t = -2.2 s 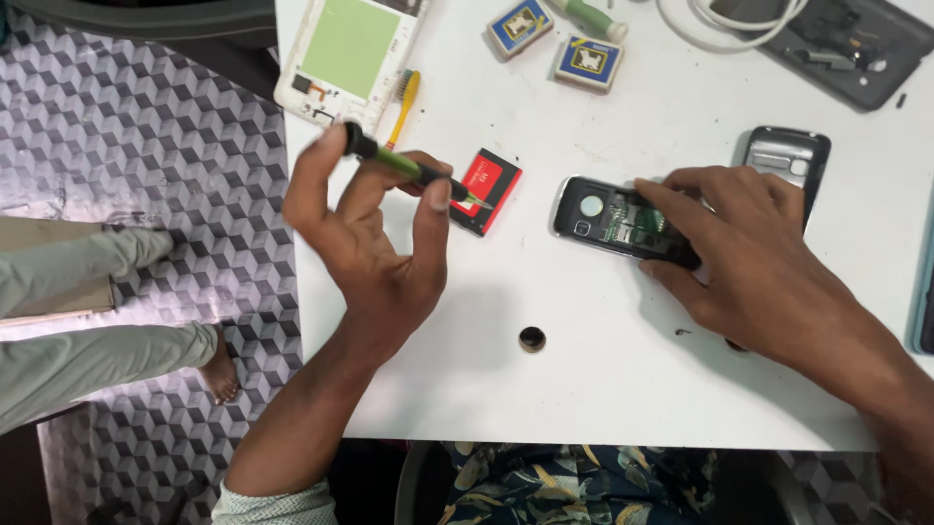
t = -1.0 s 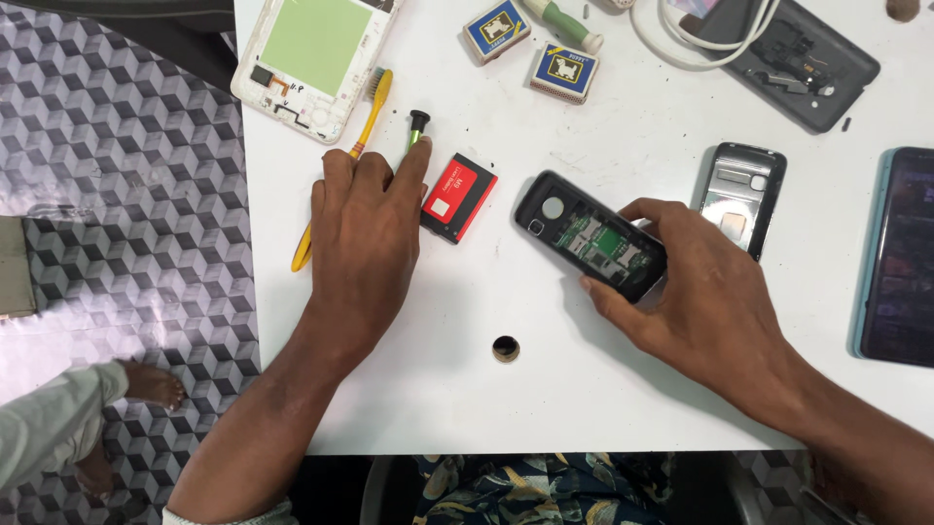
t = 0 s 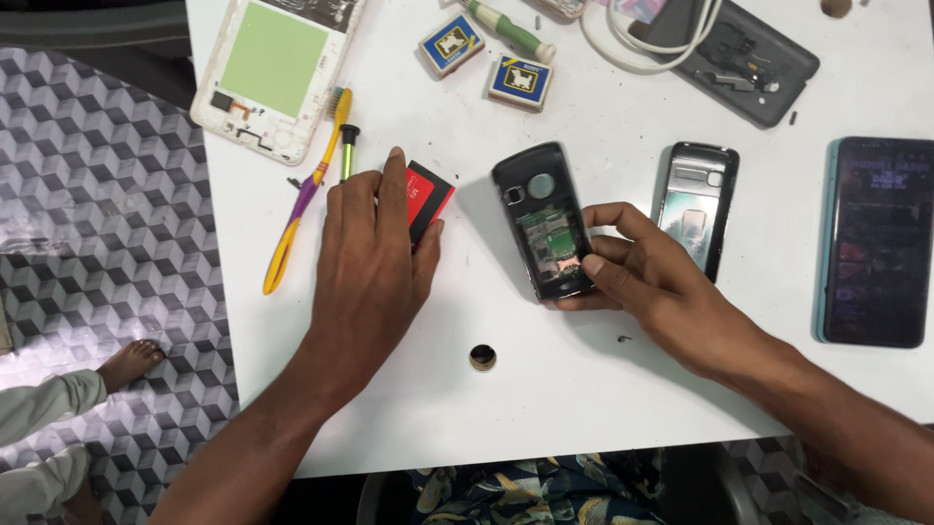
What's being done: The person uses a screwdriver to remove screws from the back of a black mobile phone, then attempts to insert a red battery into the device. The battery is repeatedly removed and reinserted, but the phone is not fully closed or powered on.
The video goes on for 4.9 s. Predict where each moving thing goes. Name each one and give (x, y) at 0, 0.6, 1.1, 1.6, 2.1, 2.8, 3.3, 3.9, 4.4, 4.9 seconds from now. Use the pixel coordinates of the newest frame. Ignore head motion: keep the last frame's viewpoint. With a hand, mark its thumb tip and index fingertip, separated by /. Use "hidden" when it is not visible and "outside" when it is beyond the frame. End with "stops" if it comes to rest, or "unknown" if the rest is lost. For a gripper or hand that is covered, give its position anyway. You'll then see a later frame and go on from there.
black mobile phone: (546, 223) (575, 206) (568, 196) (571, 191) (550, 213) (543, 219) (528, 220) (523, 227) (522, 232) (541, 256)
red and black battery: (422, 201) (448, 212) (480, 229) (501, 260) (489, 258) (483, 229) (515, 248) (525, 259) (526, 265) (537, 283)
left hand: (435, 231)/(398, 155) (455, 240)/(428, 165) (490, 270)/(471, 180) (501, 280)/(503, 191) (494, 264)/(493, 217) (454, 227)/(461, 193) (488, 259)/(485, 209) (503, 272)/(506, 222) (505, 272)/(464, 189) (518, 291)/(514, 239)
right hand: (589, 260)/(569, 230) (594, 242)/(575, 208) (591, 245)/(574, 211) (583, 257)/(573, 190) (573, 271)/(549, 213) (578, 270)/(549, 220) (562, 281)/(537, 221) (554, 286)/(535, 226) (547, 285)/(528, 227) (549, 291)/(536, 252)

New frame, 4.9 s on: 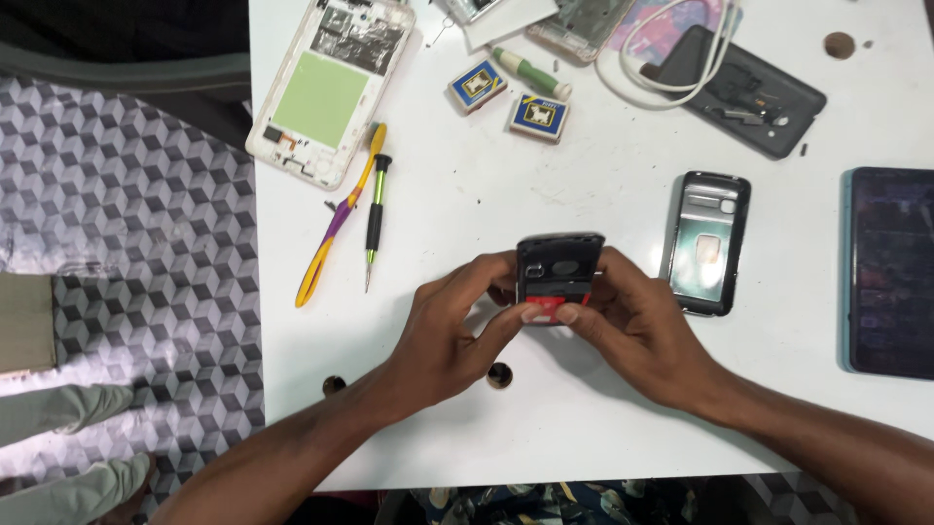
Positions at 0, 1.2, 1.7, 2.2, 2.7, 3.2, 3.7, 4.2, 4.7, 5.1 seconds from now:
left hand: (535, 313)/(532, 264) (543, 314)/(526, 275) (542, 316)/(535, 283) (541, 319)/(526, 291) (539, 314)/(538, 281) (533, 312)/(544, 282) (538, 308)/(535, 270) (541, 302)/(515, 249) (533, 312)/(541, 283) (545, 327)/(549, 273)
right hand: (565, 314)/(553, 276) (570, 314)/(559, 281) (569, 319)/(565, 302) (567, 327)/(561, 302) (569, 316)/(559, 276) (565, 318)/(554, 273) (567, 316)/(555, 271) (565, 321)/(554, 274) (580, 304)/(561, 257) (591, 276)/(570, 250)

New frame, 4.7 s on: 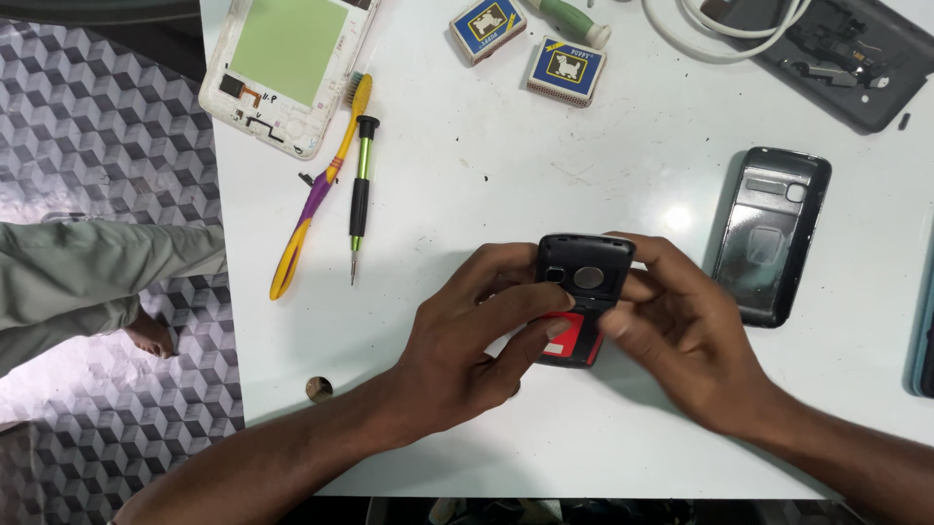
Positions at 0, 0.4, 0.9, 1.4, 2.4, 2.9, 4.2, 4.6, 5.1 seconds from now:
black mobile phone: (576, 299) (582, 298) (580, 284) (587, 289) (578, 294) (576, 291) (593, 323) (593, 325) (591, 291)
red and black battery: (569, 334) (570, 331) (564, 316) (559, 311) (562, 323) (562, 326) (583, 340) (583, 342) (573, 323)
left hand: (554, 326)/(566, 296) (567, 344)/(575, 283) (572, 351)/(584, 268) (571, 344)/(547, 239) (545, 321)/(560, 261) (544, 319)/(553, 280) (565, 354)/(545, 282) (568, 350)/(550, 298) (571, 334)/(551, 269)
right hand: (610, 319)/(589, 257) (625, 280)/(599, 242) (623, 284)/(605, 220) (599, 326)/(609, 223) (607, 304)/(591, 226) (624, 272)/(589, 218) (603, 364)/(611, 292) (603, 359)/(609, 295) (605, 320)/(612, 231)

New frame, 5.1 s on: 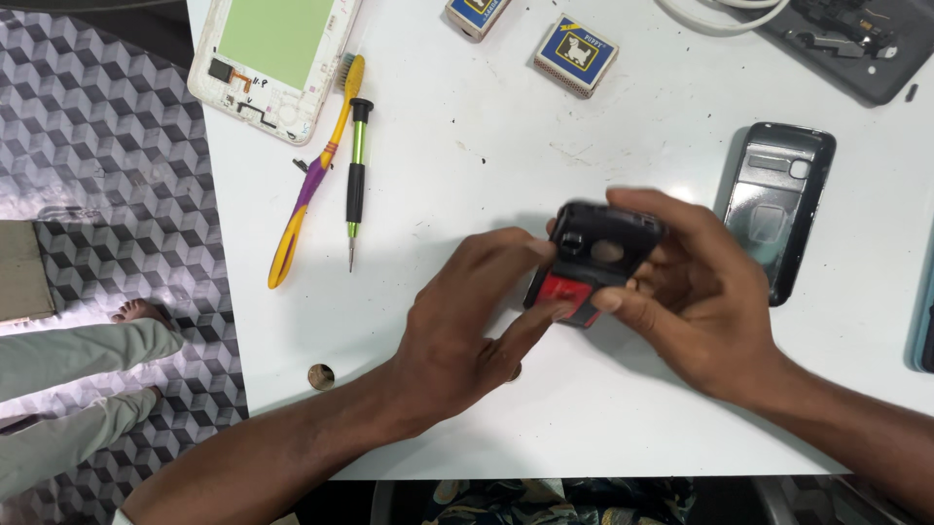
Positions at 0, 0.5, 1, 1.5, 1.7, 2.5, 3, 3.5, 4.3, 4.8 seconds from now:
black mobile phone: (591, 262) (587, 254) (582, 258) (569, 273) (564, 273) (575, 274) (576, 273) (574, 267) stops
red and black battery: (572, 296) (584, 320) (579, 319) (522, 247) (510, 246) (466, 263) (462, 269) (476, 279) (583, 312) (577, 307)
left hand: (571, 308)/(547, 241) (573, 339)/(561, 296) (553, 323)/(568, 283) (483, 220)/(516, 186) (478, 221)/(507, 188) (442, 210)/(526, 199) (444, 230)/(527, 215) (466, 244)/(493, 226) (579, 315)/(588, 291) (582, 311)/(591, 281)
right hand: (607, 293)/(614, 199) (634, 234)/(596, 178) (623, 246)/(590, 186) (618, 255)/(583, 200) (614, 252)/(578, 198) (621, 254)/(584, 197) (625, 258)/(588, 200) (618, 253)/(585, 187) stops

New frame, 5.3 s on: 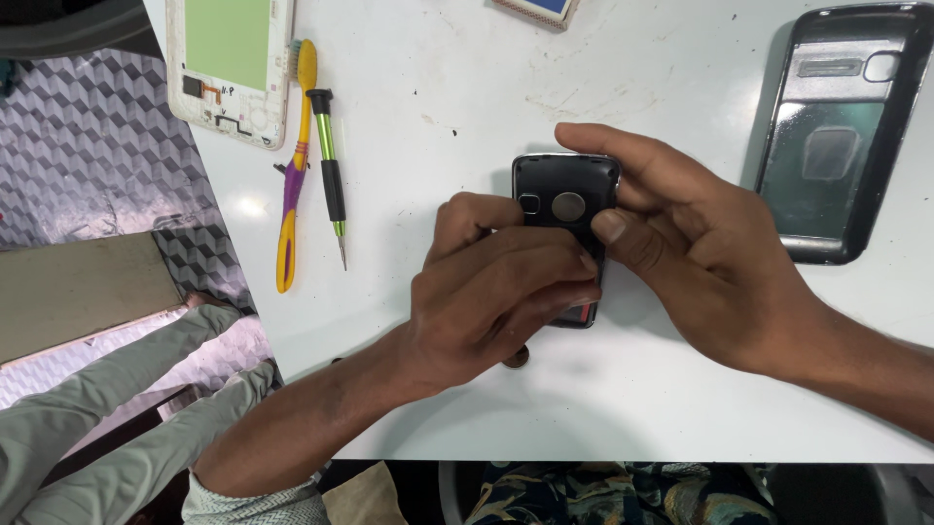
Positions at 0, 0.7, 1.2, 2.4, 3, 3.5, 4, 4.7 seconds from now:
black mobile phone: (560, 239) (558, 243) (565, 251) (575, 257) (576, 251) (572, 232) (582, 235) (583, 235)
red and black battery: (566, 292) (555, 282) (546, 285) (567, 282) (567, 275) (564, 263) (573, 262) (572, 262)
left hand: (592, 305)/(582, 273) (576, 289)/(578, 243) (568, 300)/(543, 225) (551, 290)/(540, 236) (550, 285)/(540, 236) (551, 275)/(536, 217) (557, 283)/(544, 228) (557, 282)/(550, 214)
right hand: (606, 227)/(569, 143) (602, 229)/(568, 154) (592, 297)/(575, 192) (591, 292)/(559, 228) (586, 284)/(567, 227) (594, 280)/(572, 235) (596, 278)/(585, 231) (602, 274)/(595, 241)

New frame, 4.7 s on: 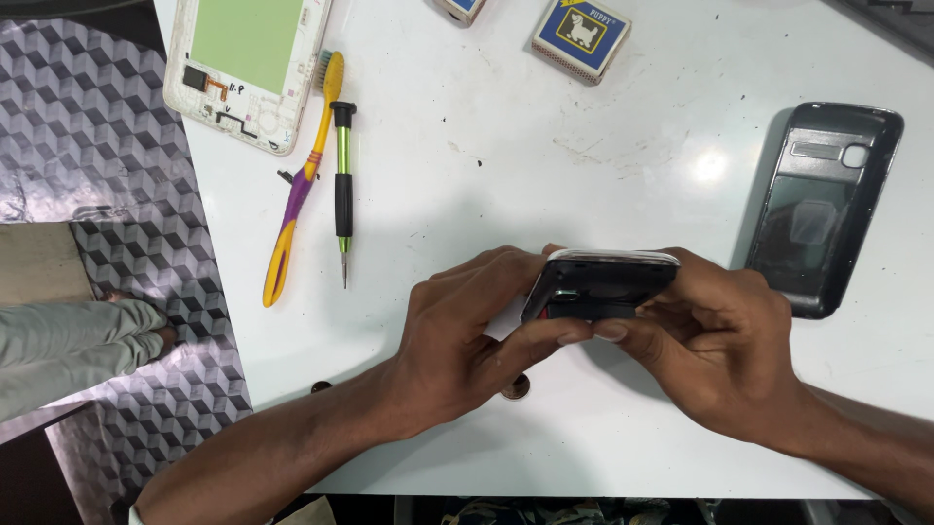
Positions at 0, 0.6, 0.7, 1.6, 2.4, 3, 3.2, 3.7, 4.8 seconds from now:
black mobile phone: (600, 287) (604, 280) (605, 279) (620, 294) (633, 320) (624, 318) (621, 313) (615, 310) (623, 266)
red and black battery: (588, 312) (587, 307) (590, 306) (590, 324) (609, 349) (603, 345) (599, 343) (589, 341) (586, 332)
left hand: (580, 333)/(573, 266) (582, 334)/(575, 242) (582, 335)/(576, 247) (604, 347)/(580, 281) (617, 372)/(610, 279) (612, 366)/(607, 271) (605, 356)/(605, 264) (585, 333)/(592, 246) (601, 369)/(595, 302)
right hand: (611, 325)/(606, 292) (619, 321)/(607, 269) (619, 318)/(607, 273) (636, 331)/(606, 279) (659, 328)/(655, 273) (672, 317)/(654, 273) (692, 300)/(653, 256) (666, 309)/(648, 243) (683, 240)/(682, 187)

